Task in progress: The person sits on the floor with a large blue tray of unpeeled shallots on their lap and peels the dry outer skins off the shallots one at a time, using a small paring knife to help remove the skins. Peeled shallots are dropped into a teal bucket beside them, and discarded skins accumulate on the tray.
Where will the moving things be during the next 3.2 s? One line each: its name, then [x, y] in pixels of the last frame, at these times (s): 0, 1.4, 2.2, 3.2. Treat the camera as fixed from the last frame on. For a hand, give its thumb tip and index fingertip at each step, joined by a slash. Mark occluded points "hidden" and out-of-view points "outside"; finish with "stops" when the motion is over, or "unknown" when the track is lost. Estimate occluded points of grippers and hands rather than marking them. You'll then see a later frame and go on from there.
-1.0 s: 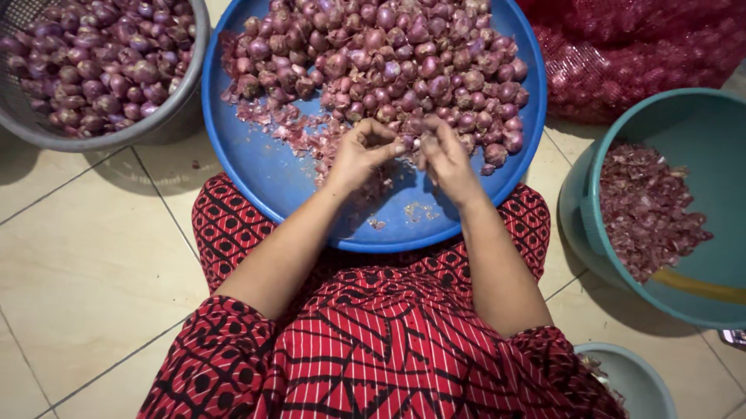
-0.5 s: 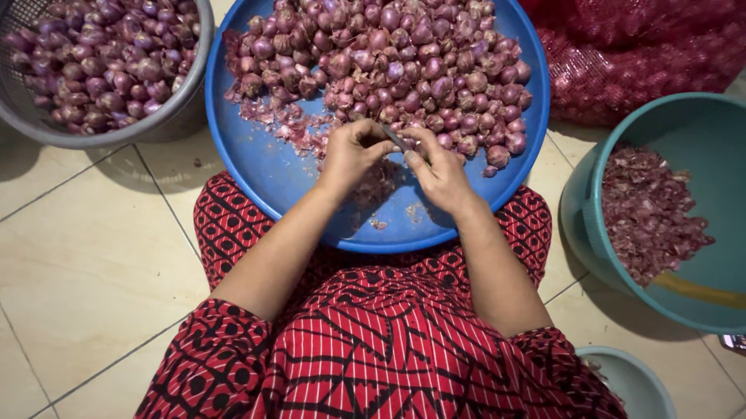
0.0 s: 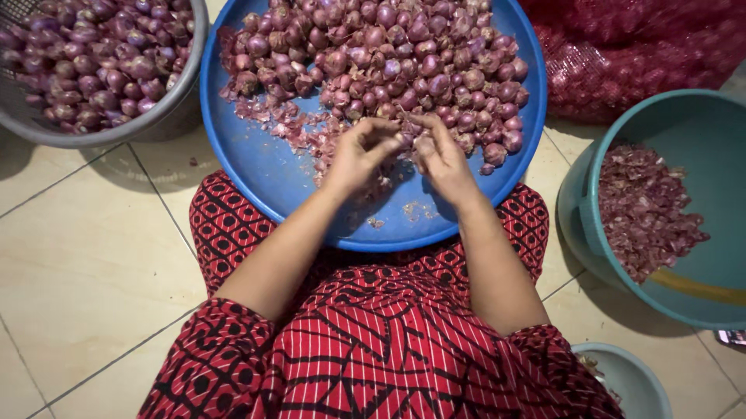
small paring knife: [411, 126] [431, 135] [394, 134] [430, 129]
small purple shallot: [401, 139] [401, 138] [383, 139] [399, 145]
left hand: [398, 147]/[398, 132] [405, 136]/[407, 128] [393, 141]/[387, 134] [416, 164]/[403, 145]
right hand: [415, 147]/[411, 125] [411, 151]/[417, 134] [406, 152]/[405, 133] [415, 146]/[415, 145]

